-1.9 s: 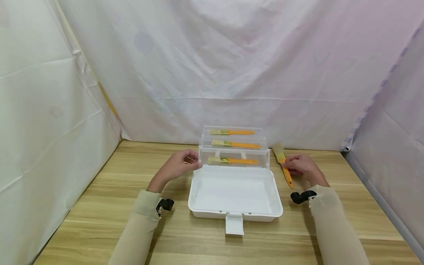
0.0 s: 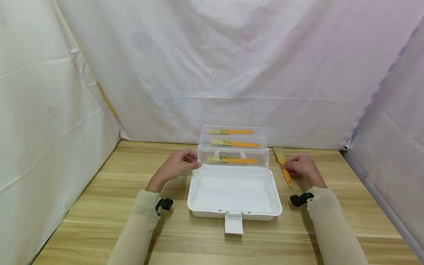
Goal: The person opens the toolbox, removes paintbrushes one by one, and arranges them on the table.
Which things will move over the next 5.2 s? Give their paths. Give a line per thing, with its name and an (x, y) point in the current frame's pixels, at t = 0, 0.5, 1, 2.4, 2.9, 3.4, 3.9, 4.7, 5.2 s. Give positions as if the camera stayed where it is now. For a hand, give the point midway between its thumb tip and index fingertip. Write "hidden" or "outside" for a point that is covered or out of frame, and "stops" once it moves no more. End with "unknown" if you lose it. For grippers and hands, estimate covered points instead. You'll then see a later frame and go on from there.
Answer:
orange-handled paintbrush: (233, 160) (233, 160) (233, 160) (233, 160) (233, 160) (233, 160) (232, 160) (231, 169) (230, 169)
right hand: (287, 167) (287, 167) (286, 167) (276, 152) (252, 156) (235, 163) (232, 163) (233, 170) (232, 171)

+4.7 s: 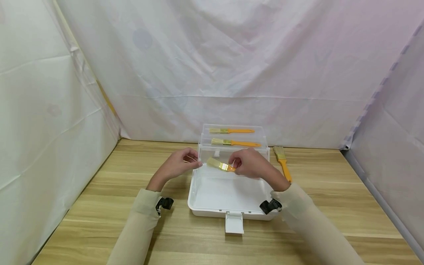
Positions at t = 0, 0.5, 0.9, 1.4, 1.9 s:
orange-handled paintbrush: (231, 169) (230, 169) (232, 165) (239, 163) (250, 161)
right hand: (234, 170) (233, 171) (235, 168) (243, 166) (254, 164)

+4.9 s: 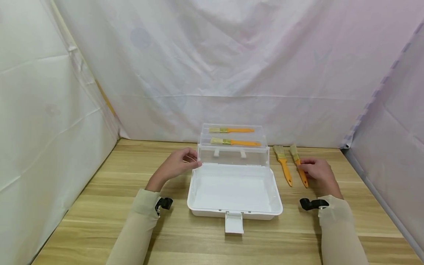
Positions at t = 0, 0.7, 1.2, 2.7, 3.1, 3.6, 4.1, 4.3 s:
right hand: (302, 164) (301, 165) (303, 167) (299, 157) (292, 151) (280, 145) (262, 139) unknown

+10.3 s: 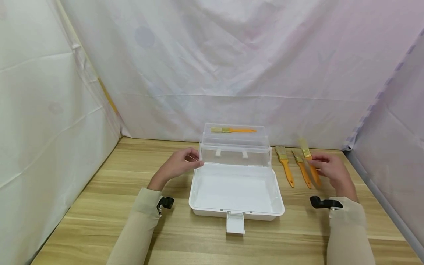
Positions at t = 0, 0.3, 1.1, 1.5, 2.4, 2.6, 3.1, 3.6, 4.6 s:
orange-handled paintbrush: (311, 163) (315, 166) (316, 168) stops
right hand: (313, 159) (318, 162) (320, 167) (320, 168) (322, 169) (322, 169) (324, 168) (324, 161) (297, 150)

